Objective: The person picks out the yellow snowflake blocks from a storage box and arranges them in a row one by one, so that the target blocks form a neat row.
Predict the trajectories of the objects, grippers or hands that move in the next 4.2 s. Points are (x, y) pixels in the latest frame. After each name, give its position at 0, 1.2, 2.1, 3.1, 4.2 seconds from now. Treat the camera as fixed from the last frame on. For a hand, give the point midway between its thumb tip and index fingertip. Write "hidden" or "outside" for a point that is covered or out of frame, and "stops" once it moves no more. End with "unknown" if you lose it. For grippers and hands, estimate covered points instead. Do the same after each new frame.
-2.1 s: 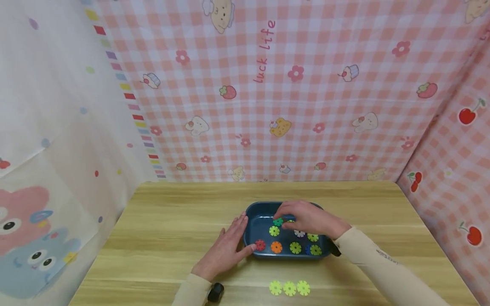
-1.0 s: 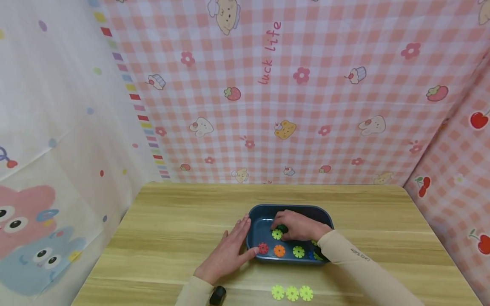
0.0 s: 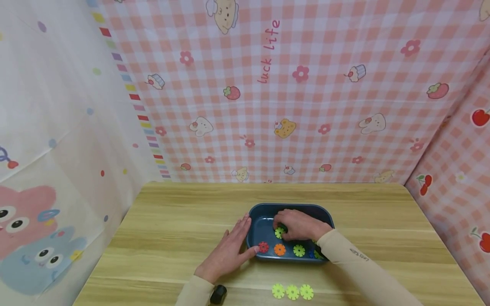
yellow snowflake block: (279, 232) (286, 225) (299, 231) (312, 246) (325, 270)
right hand: (275, 230) (281, 219) (294, 224) (308, 238) (320, 259)

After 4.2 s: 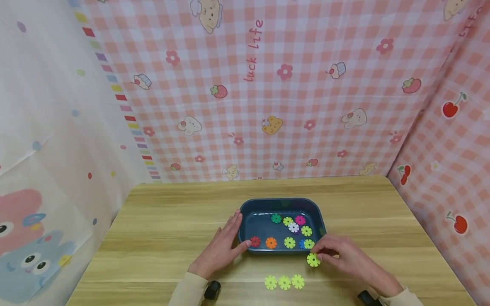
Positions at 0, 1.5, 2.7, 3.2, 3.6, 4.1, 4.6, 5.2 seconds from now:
yellow snowflake block: (313, 259) (312, 277) stops
right hand: (309, 250) (308, 266) (315, 261) (308, 233) (289, 232) (281, 237) (279, 236) (276, 237)

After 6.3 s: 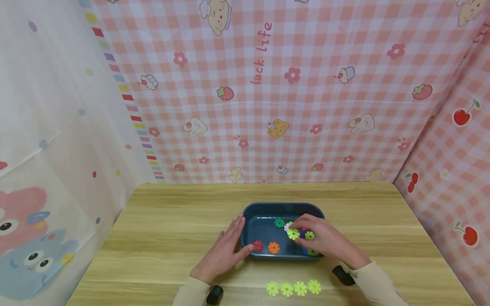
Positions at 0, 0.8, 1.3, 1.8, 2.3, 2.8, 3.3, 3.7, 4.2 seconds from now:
yellow snowflake block: (293, 234) (306, 237) (314, 242) (323, 251) (329, 259) (332, 269) (333, 276) (331, 278) (329, 281)
right hand: (289, 232) (301, 234) (308, 240) (318, 248) (323, 256) (324, 264) (325, 270) (323, 273) (322, 276)

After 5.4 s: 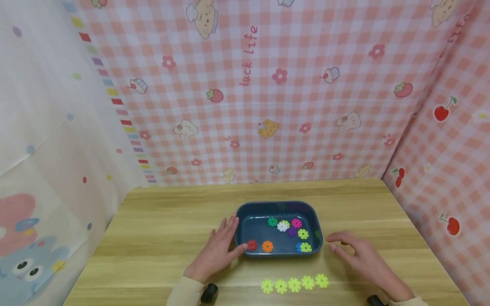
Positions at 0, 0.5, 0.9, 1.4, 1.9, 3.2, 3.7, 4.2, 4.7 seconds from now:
yellow snowflake block: (286, 224) (286, 224) (286, 224) (286, 224) (285, 225) (284, 230) (282, 234) (282, 232) (283, 228)
white snowflake block: (283, 226) (283, 226) (283, 226) (282, 227) (281, 231) (274, 238) stops
left hand: (241, 227) (252, 214) (274, 204) (282, 217) (280, 227) (283, 227) (280, 231) (281, 230) (283, 225)
right hand: (322, 239) (313, 217) (310, 219) stops

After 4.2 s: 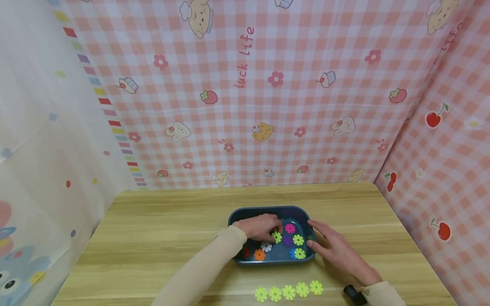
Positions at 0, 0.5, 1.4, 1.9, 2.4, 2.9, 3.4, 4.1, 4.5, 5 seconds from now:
yellow snowflake block: (276, 237) (278, 232) (273, 217) (259, 224) (253, 238) (248, 247) (242, 257) (240, 279) (241, 288) (243, 291)
left hand: (275, 234) (278, 230) (272, 213) (260, 219) (254, 232) (247, 241) (242, 250) (238, 271) (240, 279) (243, 281)

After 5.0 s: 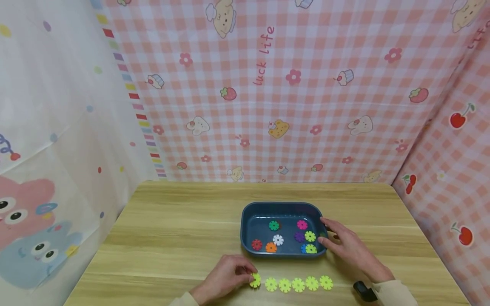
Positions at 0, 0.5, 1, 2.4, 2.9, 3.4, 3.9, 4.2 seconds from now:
left hand: (254, 271) (254, 272) (254, 272) (274, 242) (290, 222) (298, 218) (305, 224) (308, 228)

